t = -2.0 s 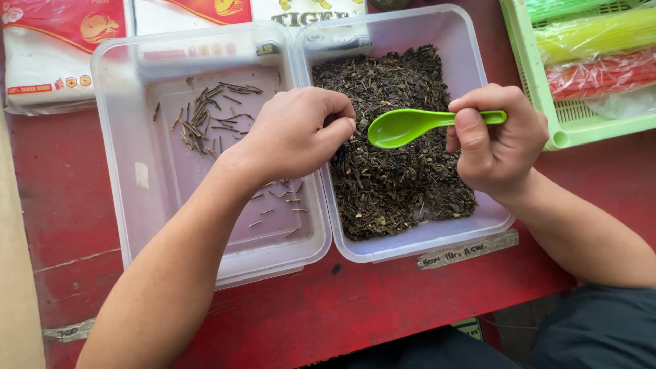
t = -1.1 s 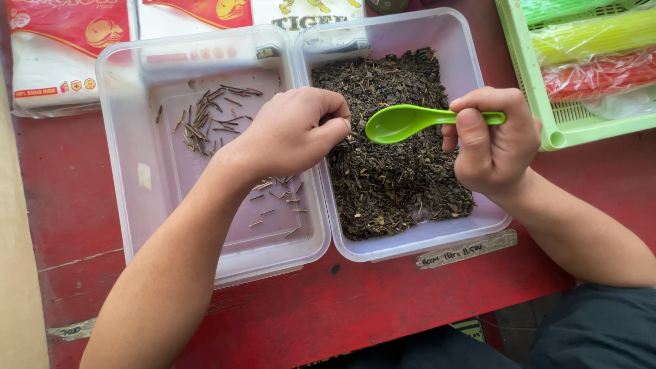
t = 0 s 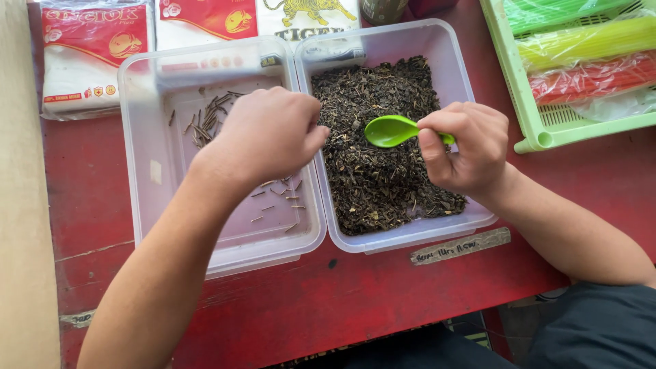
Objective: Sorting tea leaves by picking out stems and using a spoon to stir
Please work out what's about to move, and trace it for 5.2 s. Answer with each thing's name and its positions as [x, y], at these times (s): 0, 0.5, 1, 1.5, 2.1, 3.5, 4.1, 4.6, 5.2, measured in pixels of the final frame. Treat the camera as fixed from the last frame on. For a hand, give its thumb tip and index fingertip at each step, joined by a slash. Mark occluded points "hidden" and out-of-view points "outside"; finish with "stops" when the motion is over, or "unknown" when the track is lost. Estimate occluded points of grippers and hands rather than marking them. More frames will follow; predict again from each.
green plastic spoon: [406, 130] [399, 123] [403, 126] [409, 132] [404, 141] [410, 148] [421, 130] [405, 132] [403, 120]
left hand: [319, 128]/[302, 138] [325, 126]/[316, 140] [333, 140]/[333, 136] [337, 134]/[338, 135] [344, 123]/[335, 132] [338, 137]/[330, 143] [327, 134]/[329, 147] [372, 169]/[329, 151] [353, 151]/[339, 149]
right hand: [417, 125]/[418, 123] [410, 115]/[400, 114] [414, 129]/[409, 124] [422, 140]/[415, 131] [416, 149]/[407, 140] [418, 131]/[415, 135] [440, 101]/[433, 110] [418, 112]/[414, 115] [423, 109]/[420, 109]

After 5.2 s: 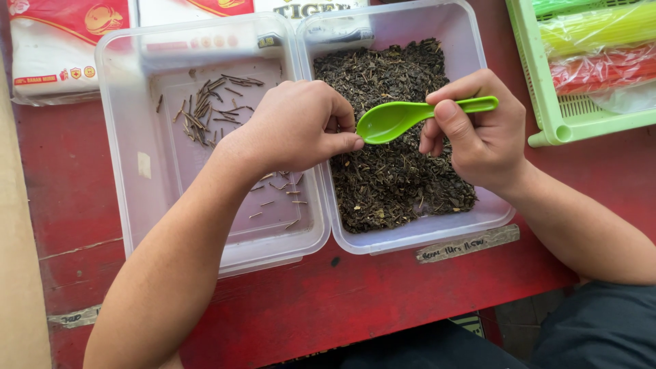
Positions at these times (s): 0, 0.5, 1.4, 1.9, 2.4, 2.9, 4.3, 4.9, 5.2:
green plastic spoon: [417, 113] [430, 104] [425, 96] [411, 105] [437, 137] [423, 133] [457, 77] [431, 99] [433, 94]
left hand: [359, 145]/[344, 142] [331, 125]/[325, 143] [328, 133]/[307, 145] [353, 136]/[345, 134] [359, 133]/[350, 135] [364, 140]/[367, 133] [347, 112]/[347, 107] [354, 117]/[346, 109] [364, 115]/[351, 119]
right hand: [440, 101]/[436, 101] [456, 97]/[452, 94] [454, 112]/[433, 94] [432, 119]/[419, 105] [459, 136]/[451, 130] [442, 108]/[432, 115] [481, 69]/[473, 66] [456, 79]/[446, 87] [465, 63]/[451, 75]

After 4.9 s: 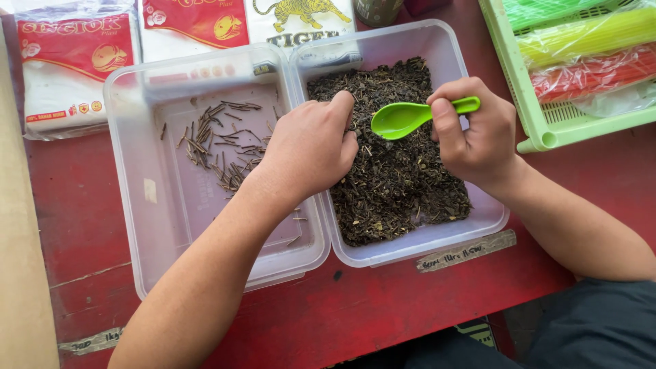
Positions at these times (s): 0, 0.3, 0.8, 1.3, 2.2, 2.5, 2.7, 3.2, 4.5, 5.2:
green plastic spoon: [419, 115] [422, 110] [413, 124] [419, 119] [418, 121] [425, 87] [416, 98] [423, 106] [435, 89] [402, 102]
left hand: [348, 134]/[340, 127] [357, 133]/[345, 137] [358, 143]/[343, 140] [367, 125]/[344, 137] [358, 141]/[359, 143] [352, 141]/[355, 143] [356, 138]/[354, 142] [353, 131]/[348, 140] [285, 122]/[269, 131] [329, 126]/[332, 121]
right hand: [441, 96]/[433, 103] [449, 80]/[437, 91] [429, 109]/[421, 112] [440, 97]/[431, 104] [438, 107]/[432, 109] [433, 110]/[427, 91] [421, 108]/[421, 101] [437, 119]/[434, 109] [446, 111]/[436, 83] [417, 119]/[403, 103]

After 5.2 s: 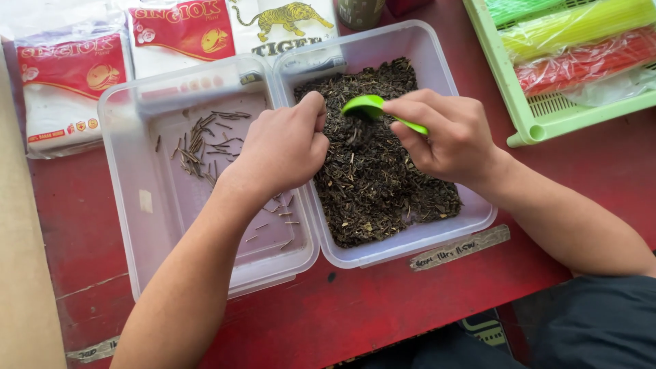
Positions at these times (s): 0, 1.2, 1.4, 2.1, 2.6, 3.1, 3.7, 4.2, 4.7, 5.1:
green plastic spoon: [379, 108] [419, 159] [439, 147] [439, 151] [445, 143] [444, 137] [421, 160] [420, 115] [429, 169] [402, 132]
right hand: [394, 124]/[382, 108] [406, 128]/[429, 133] [427, 110]/[452, 117] [445, 154]/[433, 145] [451, 123]/[436, 139] [452, 137]/[456, 138] [414, 153]/[423, 157] [430, 110]/[433, 102] [421, 171]/[443, 167] [388, 120]/[402, 121]

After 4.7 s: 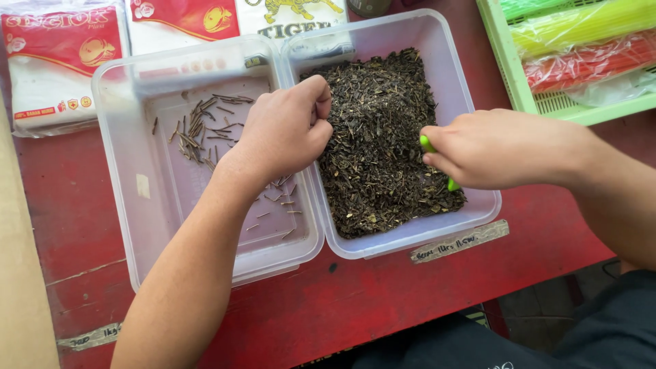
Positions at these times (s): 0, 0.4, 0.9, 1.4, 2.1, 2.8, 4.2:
green plastic spoon: [436, 160] [411, 121] [396, 95] [422, 66] [392, 99] [427, 44] [409, 82]
left hand: [314, 124]/[318, 117] [312, 123]/[317, 117] [312, 124]/[317, 116] [318, 125]/[319, 115] [318, 121]/[325, 93] [317, 123]/[323, 116] [320, 113]/[319, 101]
right hand: [427, 161]/[450, 158] [399, 107]/[411, 110] [403, 105]/[405, 98] [435, 62]/[433, 64] [409, 117]/[392, 106] [435, 54]/[425, 43] [416, 85]/[405, 81]

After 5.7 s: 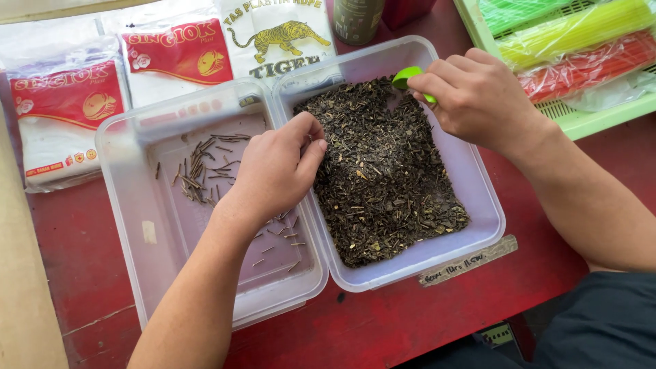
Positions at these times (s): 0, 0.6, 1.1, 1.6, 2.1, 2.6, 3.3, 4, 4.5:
green plastic spoon: [414, 81] [417, 127] [403, 130] [389, 170] [407, 165] [405, 163] [406, 158] [406, 164] [417, 162]
left hand: [320, 143]/[317, 144] [321, 141]/[319, 139] [317, 140]/[317, 137] [323, 144]/[319, 143] [323, 167]/[326, 161] [329, 187]/[334, 174] [334, 174]/[333, 174] [321, 160]/[327, 171] [330, 165]/[328, 175]
right hand: [422, 85]/[414, 85] [418, 127]/[414, 134] [412, 120]/[401, 128] [408, 183]/[393, 169] [428, 194]/[417, 172] [425, 187]/[412, 168] [423, 184]/[414, 164] [422, 190]/[412, 169] [428, 188]/[422, 168]

